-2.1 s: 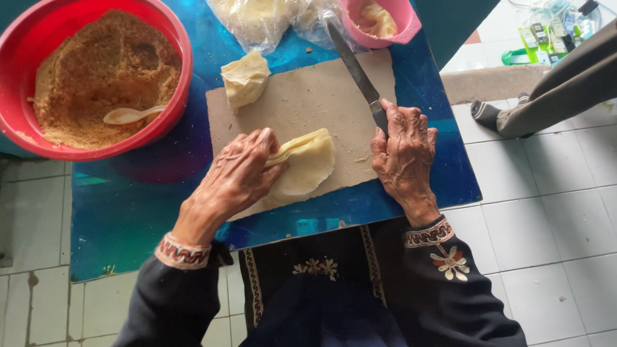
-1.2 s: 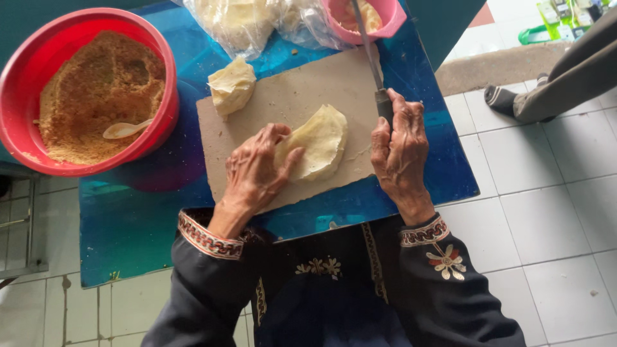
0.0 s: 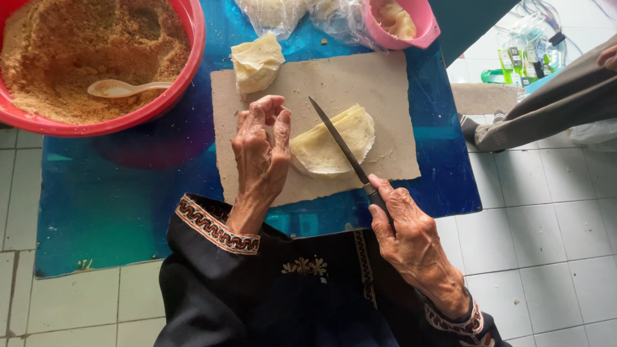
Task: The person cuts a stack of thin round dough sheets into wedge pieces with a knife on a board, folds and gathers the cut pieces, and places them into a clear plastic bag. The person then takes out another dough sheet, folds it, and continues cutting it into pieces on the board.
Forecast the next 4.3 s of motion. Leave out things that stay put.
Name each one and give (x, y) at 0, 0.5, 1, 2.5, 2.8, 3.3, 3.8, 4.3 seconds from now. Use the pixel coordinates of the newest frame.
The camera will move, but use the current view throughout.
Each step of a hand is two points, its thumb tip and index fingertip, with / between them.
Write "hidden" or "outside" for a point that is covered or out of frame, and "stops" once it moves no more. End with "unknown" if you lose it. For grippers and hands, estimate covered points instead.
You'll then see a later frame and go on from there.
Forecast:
left hand: (293, 115)/(284, 99) (332, 163)/(326, 132) (328, 159)/(320, 138) (330, 163)/(327, 141) (330, 165)/(328, 143) (329, 161)/(326, 142) stops
right hand: (372, 210)/(375, 174) (372, 216)/(377, 179) (376, 222)/(379, 183) (376, 224)/(376, 180) (374, 225)/(372, 183) (372, 227)/(370, 186) (366, 217)/(366, 175) (374, 229)/(371, 189)

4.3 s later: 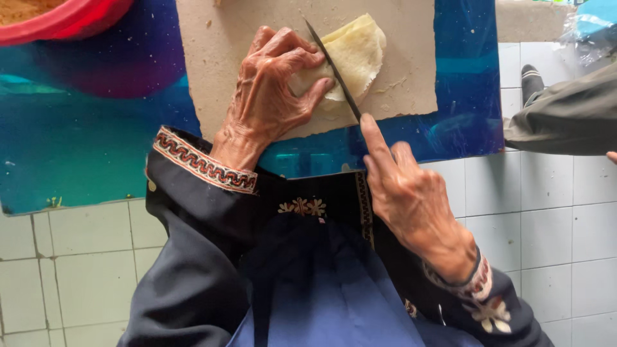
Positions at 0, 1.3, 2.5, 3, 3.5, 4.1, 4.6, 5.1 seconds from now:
knife with dark gray handle: (352, 104) (373, 157) outside stops
folded stack of thin dough sheets: (340, 64) (336, 67) (335, 65) (338, 64) (373, 56) (316, 56) (309, 49) (308, 23)
left hand: (327, 83)/(322, 56) (325, 81)/(316, 57) (320, 75)/(304, 45) (318, 78)/(304, 29) (316, 66)/(298, 15) (297, 46)/outside (315, 62)/(294, 4) outside
right hand: (372, 166)/(372, 120) (390, 220)/(392, 181) (354, 54)/(366, 16) (360, 66)/(361, 21) (394, 56)/(401, 19) (327, 58)/(330, 40) (317, 63)/outside (319, 30)/outside

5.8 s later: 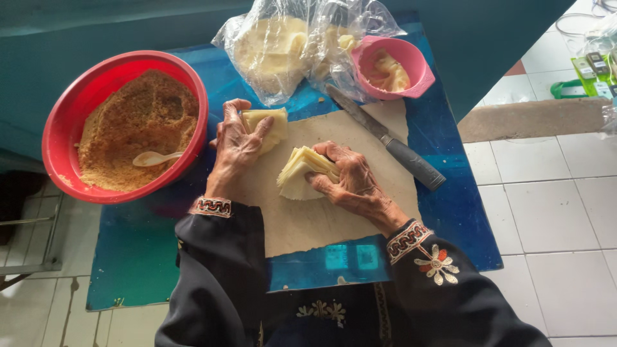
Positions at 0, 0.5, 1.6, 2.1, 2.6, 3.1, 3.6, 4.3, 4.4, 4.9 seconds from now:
folded stack of thin dough sheets: (304, 173) (324, 164) (324, 164) (326, 173) stops
pile of dough wedges: (264, 128) (280, 146) (280, 155) (278, 157) (279, 155) (280, 153) (276, 153) (271, 155) (259, 186) (259, 186)
small pink bowl: (391, 69) (391, 69) (391, 69) (391, 69) (412, 71) (392, 18) (375, 24) stops
clear plastic bag with dough pieces: (337, 46) (337, 46) (337, 46) (337, 46) (337, 46) (337, 46) (337, 53) (338, 47) (339, 47) (356, 292)
left hand: (271, 119)/(246, 103) (286, 144)/(259, 116) (285, 146)/(269, 121) (286, 149)/(262, 117) (285, 148)/(267, 120) (285, 148)/(268, 121) (288, 145)/(271, 120) (290, 139)/(274, 119) (291, 135)/(272, 117) (252, 311)/(259, 219)
right hand: (310, 178)/(312, 152) (335, 168)/(327, 154) (327, 170)/(326, 152) (408, 66)/(426, 32) (437, 53)/(440, 61) (420, 4)/(422, 28) (345, 40)/(353, 11) outside outside (458, 204)/(451, 197)

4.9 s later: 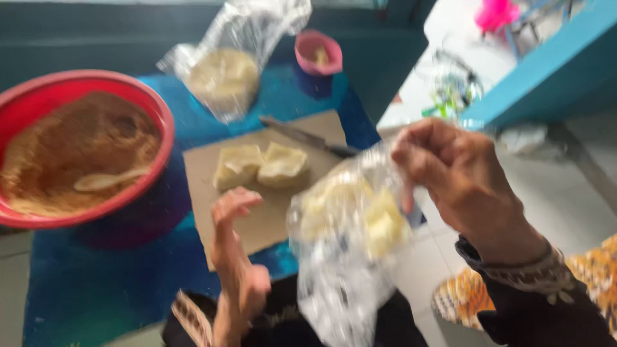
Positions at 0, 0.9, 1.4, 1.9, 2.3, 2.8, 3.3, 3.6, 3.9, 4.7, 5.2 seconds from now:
folded stack of thin dough sheets: (283, 165) (283, 165) (283, 165) (283, 165) (283, 165) (283, 165) (283, 165) (283, 165) (283, 165) (274, 169) (287, 145)
clear plastic bag with dough pieces: (349, 236) (333, 336) (323, 332) (327, 330) (352, 326) (330, 332) (317, 341) (314, 334) (305, 332) outside outside
left hand: (266, 277)/(251, 206) outside/(309, 341) outside outside outside outside outside/(320, 340) (298, 340)/(303, 325) (293, 342)/(288, 326) outside/(276, 343) outside/(264, 339)
right hand: (403, 157)/(397, 156) (355, 329)/(348, 300) (398, 300)/(391, 290) outside/(336, 345) outside/(340, 314) outside/(341, 307) (331, 337)/(322, 313) (336, 336)/(331, 321) outside/(303, 345) (293, 183)/(278, 161) (301, 155)/(292, 140)

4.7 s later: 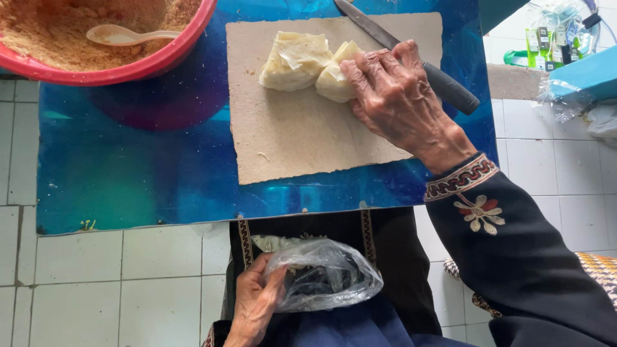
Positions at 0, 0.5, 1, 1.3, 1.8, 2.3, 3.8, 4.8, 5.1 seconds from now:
folded stack of thin dough sheets: (338, 74) (370, 42) (341, 288) (333, 250) hidden hidden hidden hidden hidden
pile of dough wedges: (294, 62) (294, 62) (294, 62) (294, 62) (294, 62) (294, 62) hidden (282, 58) (315, 53)
clear plastic bag with dough pieces: (316, 272) (308, 269) (311, 253) (324, 250) (325, 245) (287, 242) (261, 245) (271, 258) (268, 257)
left hand: (287, 266)/(290, 260) (274, 264)/(279, 253) (293, 255)/(300, 252) (303, 250)/(315, 242) (295, 247)/(312, 246) (255, 258)/(252, 239) (240, 257)/(233, 242) (245, 258)/(248, 245) (235, 251)/(238, 236)
right hand: (355, 99)/(348, 64) (383, 63)/(376, 38) (362, 273)/(335, 262) (346, 258)/(337, 240) (321, 238)/(323, 223) (293, 242)/(292, 212) (269, 272)/(246, 259) (309, 69)/(301, 46) (338, 67)/(332, 59)

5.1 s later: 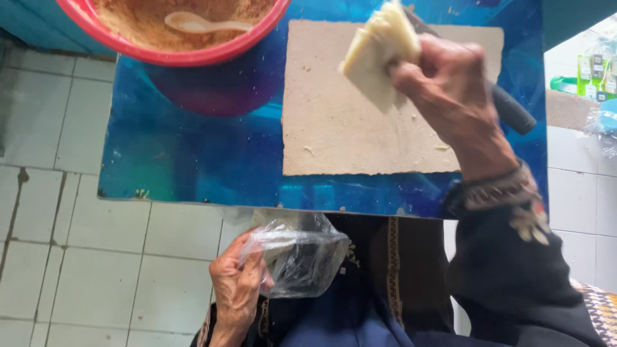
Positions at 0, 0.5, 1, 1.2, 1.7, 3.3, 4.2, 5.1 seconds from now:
pile of dough wedges: (380, 54) (292, 266) hidden hidden hidden hidden hidden hidden
clear plastic bag with dough pieces: (294, 253) (290, 238) (290, 237) (289, 236) (289, 242) outside outside outside
left hand: (264, 242)/(267, 227) (268, 238)/(268, 217) (277, 241)/(286, 227) (275, 242)/(291, 237) (251, 246)/(268, 255) (420, 110)/(401, 19) (426, 92)/(400, 13) (397, 54)/(362, 4)
right hand: (397, 71)/(390, 62) (303, 262)/(302, 252) (291, 239)/(285, 222) (292, 232)/(289, 216) (305, 255)/(288, 239) (460, 29)/(458, 2) outside unknown

